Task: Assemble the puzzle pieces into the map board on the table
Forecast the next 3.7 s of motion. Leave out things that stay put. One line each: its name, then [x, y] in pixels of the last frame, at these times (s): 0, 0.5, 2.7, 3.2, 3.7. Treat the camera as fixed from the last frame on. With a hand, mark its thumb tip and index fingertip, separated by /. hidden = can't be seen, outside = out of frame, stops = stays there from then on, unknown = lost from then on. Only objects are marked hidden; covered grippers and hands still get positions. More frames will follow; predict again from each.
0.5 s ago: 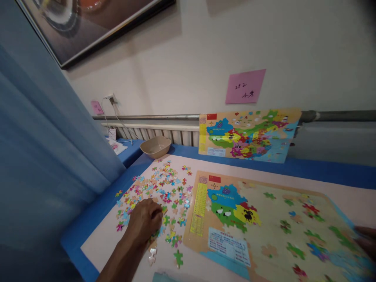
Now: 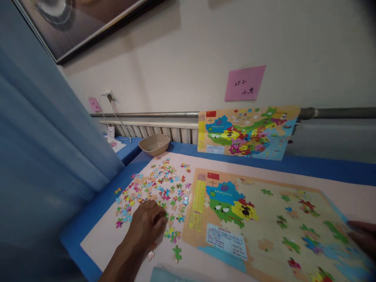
left hand: [162, 214]/[164, 217] [162, 216]/[164, 218] [162, 215]/[164, 217] [164, 206]/[166, 211] [169, 206]/[172, 208]

